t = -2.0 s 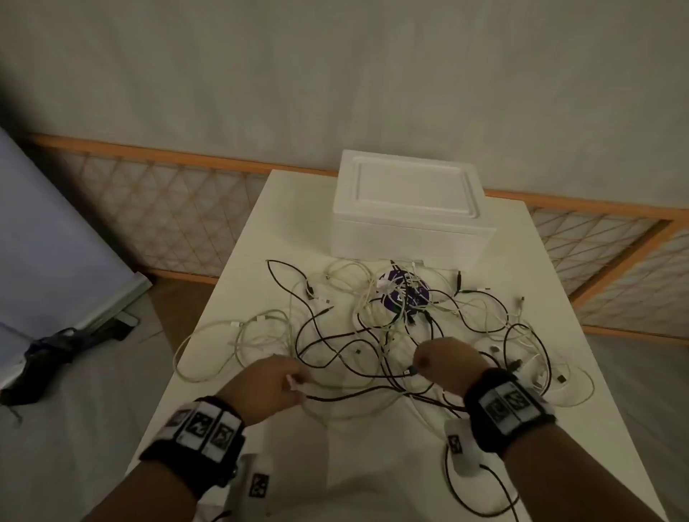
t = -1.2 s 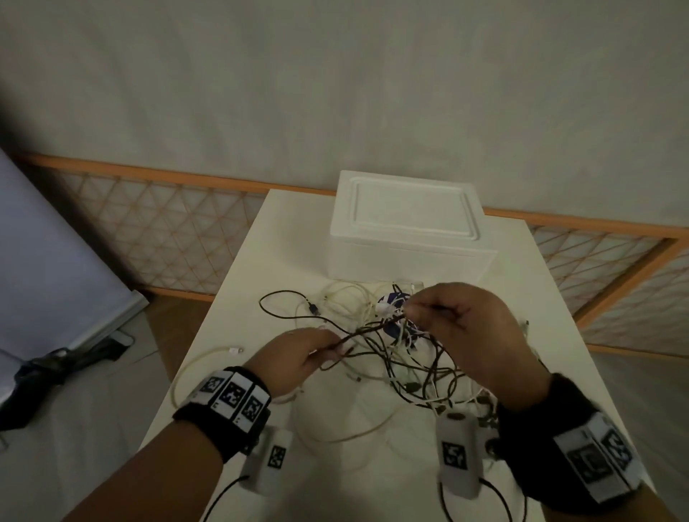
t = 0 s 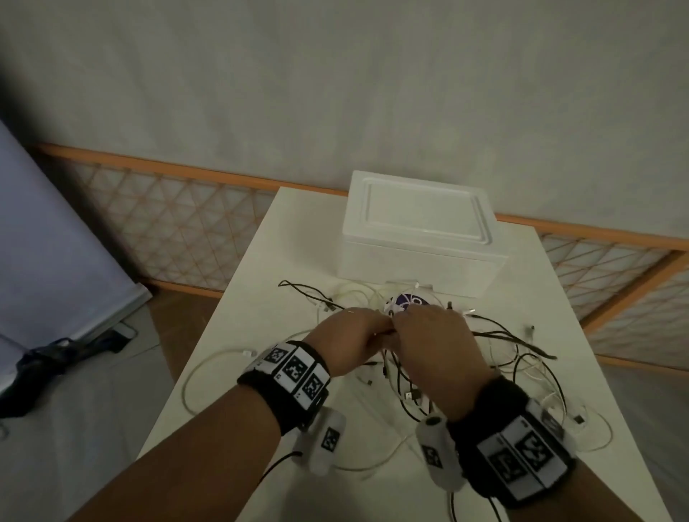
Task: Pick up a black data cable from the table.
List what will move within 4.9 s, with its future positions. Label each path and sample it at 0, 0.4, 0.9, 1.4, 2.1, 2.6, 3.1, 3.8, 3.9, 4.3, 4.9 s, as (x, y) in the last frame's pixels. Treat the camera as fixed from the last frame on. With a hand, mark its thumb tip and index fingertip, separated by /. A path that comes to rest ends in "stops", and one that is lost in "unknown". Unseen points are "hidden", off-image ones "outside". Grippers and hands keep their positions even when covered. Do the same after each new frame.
black USB cable: (501, 337) (399, 325) (376, 326) (377, 326) (385, 342) (382, 316) (394, 317) (404, 332) (399, 311) (401, 293) (394, 293)
left hand: (390, 333)/(389, 338) (342, 333)/(338, 341) (368, 337)/(358, 344) (310, 284)/(327, 298) (367, 312)/(372, 323) (263, 282)/(276, 292) (377, 315)/(389, 319) (382, 326)/(405, 309) (363, 299)/(379, 294) (365, 260)/(377, 267) (347, 224)/(362, 230)
right hand: (390, 341)/(396, 335) (459, 312)/(445, 302) (395, 305)/(395, 319) (404, 328)/(412, 344) (398, 339)/(414, 345) (458, 336)/(461, 341) (403, 321)/(412, 332) (397, 321)/(402, 325) (410, 330)/(413, 333) (390, 323)/(397, 315) (398, 354)/(407, 365)

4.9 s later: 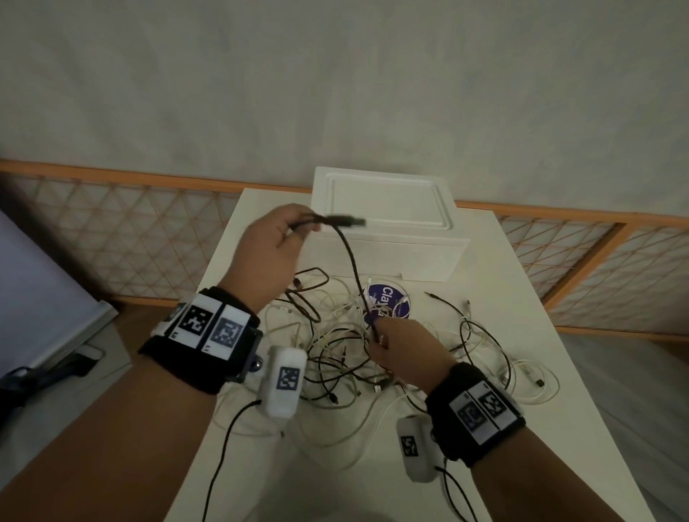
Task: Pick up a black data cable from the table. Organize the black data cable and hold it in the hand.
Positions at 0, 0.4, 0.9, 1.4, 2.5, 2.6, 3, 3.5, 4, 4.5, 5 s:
black USB cable: (358, 282) (420, 257) (373, 248) (411, 295) (324, 313) (328, 316) (423, 261) (377, 309) (327, 241) (422, 303) (345, 342)
left hand: (306, 217)/(321, 222) (372, 298)/(373, 301) (369, 256)/(376, 264) (325, 288)/(302, 262) (121, 261)/(129, 286) (103, 273)/(115, 293) (363, 297)/(372, 313) (290, 309)/(277, 331) (381, 310)/(357, 333) (297, 323)/(297, 345) (292, 277)/(325, 291)
right hand: (370, 342)/(378, 351) (385, 285)/(391, 309) (378, 333)/(382, 339) (488, 304)/(488, 302) (408, 314)/(407, 323) (424, 317)/(425, 328) (377, 320)/(390, 324) (451, 304)/(471, 306) (431, 308)/(424, 304) (560, 301)/(572, 324) (313, 380)/(311, 367)

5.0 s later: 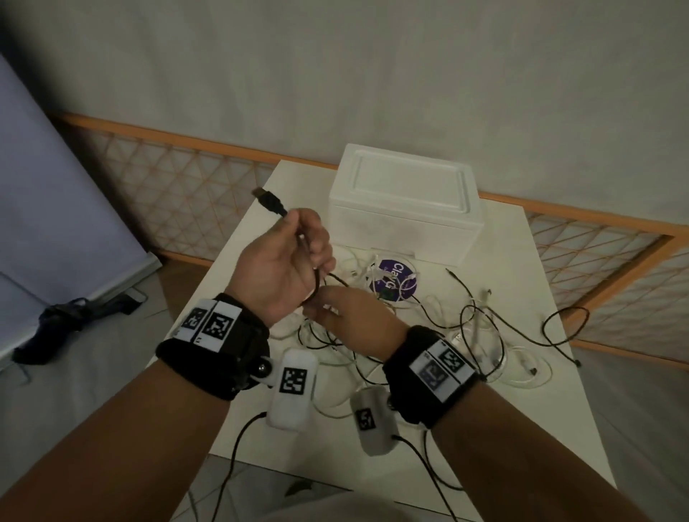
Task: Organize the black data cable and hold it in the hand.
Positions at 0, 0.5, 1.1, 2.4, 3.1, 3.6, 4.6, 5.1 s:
black USB cable: (336, 280) (328, 220) (342, 336) (357, 393) (360, 361) (346, 353) (354, 342) (323, 344)
second black USB cable: (367, 346) (367, 346) (367, 346) (369, 349) (378, 311) (359, 326) (331, 324) (319, 326)
left hand: (295, 214)/(319, 225) (205, 200)/(210, 219) (270, 234)/(281, 253) (284, 297)/(295, 302) (341, 273)/(337, 268) (347, 256)/(357, 258) (290, 230)/(279, 247) (264, 213)/(261, 250)
right hand: (306, 311)/(307, 303) (296, 263)/(307, 277) (398, 274)/(414, 286) (387, 345)/(375, 341) (352, 268)/(351, 257) (344, 259)/(343, 247) (319, 292)/(320, 303) (300, 299)/(297, 304)

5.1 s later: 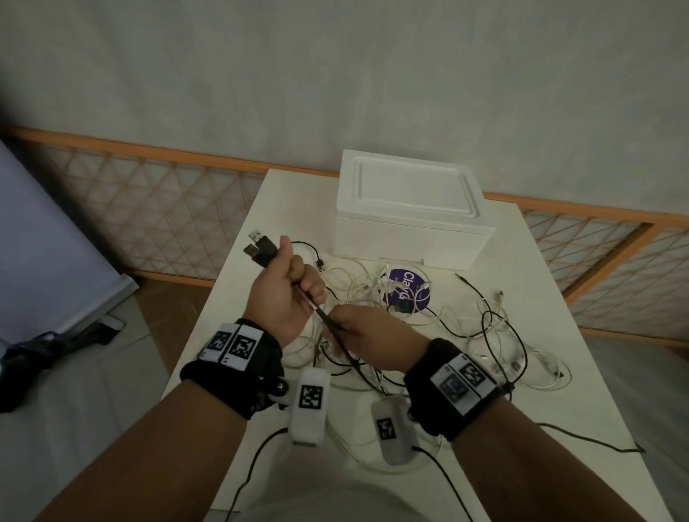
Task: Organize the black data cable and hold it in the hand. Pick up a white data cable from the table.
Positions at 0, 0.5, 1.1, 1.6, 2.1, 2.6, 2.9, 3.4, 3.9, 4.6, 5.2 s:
black USB cable: (366, 379) (415, 464) (427, 454) (554, 434) (371, 427) (293, 441) (295, 437) (354, 394) (358, 398) (365, 394) (401, 386)
second black USB cable: (347, 353) (376, 361) (407, 369) (457, 364) (362, 404) (280, 429) (285, 429) (349, 381) (357, 381) (368, 385) (385, 377)
white data cable: (214, 362) (214, 362) (214, 362) (214, 362) (214, 362) (214, 362) (260, 364) (339, 309) (347, 301) (343, 315) (375, 335)
left hand: (285, 237)/(290, 282) (379, 299)/(378, 320) (332, 317)/(333, 339) (317, 312)/(342, 334) (237, 379)/(225, 391) (208, 381)/(211, 391) (231, 362)/(224, 362) (307, 299)/(325, 304) (327, 297)/(335, 294) (349, 311)/(344, 308) (304, 294)/(311, 296)
right hand: (330, 329)/(327, 334) (372, 315)/(379, 321) (479, 354)/(467, 355) (342, 362)/(329, 363) (413, 387)/(439, 403) (282, 408)/(280, 398) (290, 368)/(297, 370) (355, 314)/(359, 324) (362, 299)/(358, 301) (348, 318)/(346, 312) (437, 350)/(458, 359)

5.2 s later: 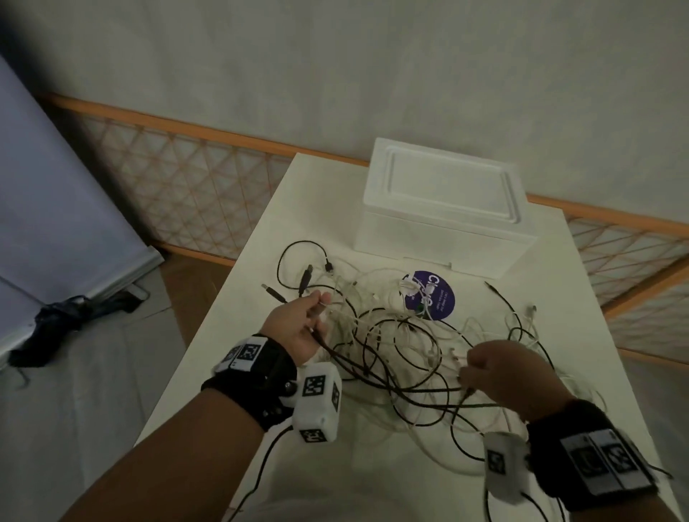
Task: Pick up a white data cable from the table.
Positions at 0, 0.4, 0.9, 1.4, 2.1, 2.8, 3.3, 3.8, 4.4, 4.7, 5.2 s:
black USB cable: (415, 404) (392, 390) (415, 420) (406, 392) (390, 396) (361, 362) (384, 474) (365, 426) (428, 479) (437, 520) (395, 416)
second black USB cable: (398, 390) (387, 379) (405, 403) (395, 373) (391, 383) (361, 354) (380, 439) (352, 442) (380, 434) (396, 429) (388, 408)
white data cable: (393, 350) (371, 322) (393, 334) (382, 346) (376, 329) (351, 353) (367, 360) (477, 365) (473, 509) (458, 517) (405, 427)
left hand: (320, 292)/(327, 295) (355, 290)/(358, 292) (352, 292)/(352, 293) (323, 273)/(333, 277) (376, 287)/(383, 296) (266, 264)/(266, 288) (371, 318)/(366, 339) (257, 325)/(253, 333) (375, 321)/(386, 371) (298, 340)/(312, 385) (283, 339)/(285, 373)
right hand: (458, 369)/(482, 383) (374, 326)/(370, 324) (460, 351)/(447, 336) (425, 366)/(447, 378) (373, 322)/(372, 323) (407, 359)/(421, 375) (371, 342)/(370, 341) (602, 337)/(626, 385) (376, 431)/(375, 352) (421, 444)/(402, 398) (422, 430)/(427, 432)

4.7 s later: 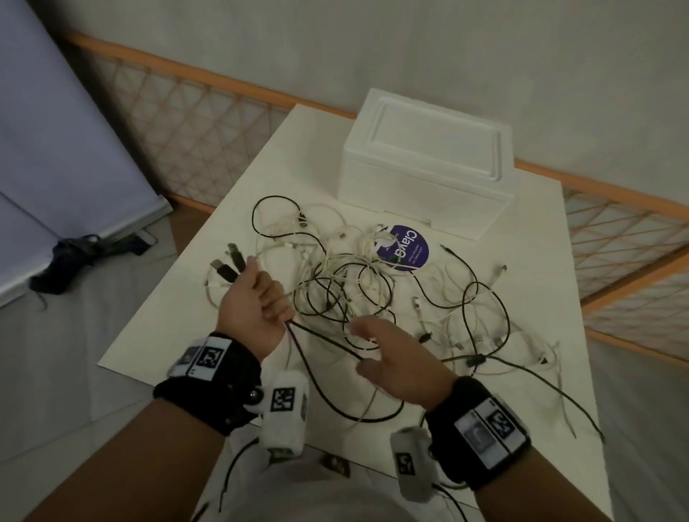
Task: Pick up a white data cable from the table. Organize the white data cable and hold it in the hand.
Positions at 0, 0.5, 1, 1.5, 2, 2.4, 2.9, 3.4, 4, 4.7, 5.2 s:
black USB cable: (355, 418) (335, 333) (328, 375) (280, 403) (280, 353) (282, 344) (295, 320) (310, 330) (327, 336) (323, 350) (455, 358)
second black USB cable: (334, 343) (330, 326) (333, 392) (255, 342) (263, 281) (277, 273) (290, 346) (303, 361) (271, 359) (294, 382) (314, 360)
white data cable: (366, 409) (330, 330) (308, 381) (352, 373) (410, 362) (470, 351) hidden hidden hidden hidden (494, 403)
second white data cable: (258, 258) (258, 258) (258, 258) (213, 283) (232, 221) (247, 233) (281, 218) (296, 219) (304, 230) (339, 237) (274, 278)
left hand: (254, 257)/(258, 293) (243, 257)/(238, 283) (217, 297)/(217, 311) (222, 291)/(204, 301) (234, 223)/(250, 229) (241, 205)/(234, 222) (259, 210)/(254, 223) (256, 224)/(264, 233) (215, 221)/(220, 232) (284, 237)/(294, 255) (308, 207)/(311, 238)
right hand: (355, 359)/(346, 321) (358, 348)/(365, 352) (398, 341)/(395, 332) (254, 310)/(255, 305) (283, 276)/(282, 284) (291, 273)/(289, 269) (354, 241)/(357, 243) (388, 235)/(390, 243) (412, 258)/(420, 264) (447, 244)/(462, 284) (268, 300)/(287, 243)

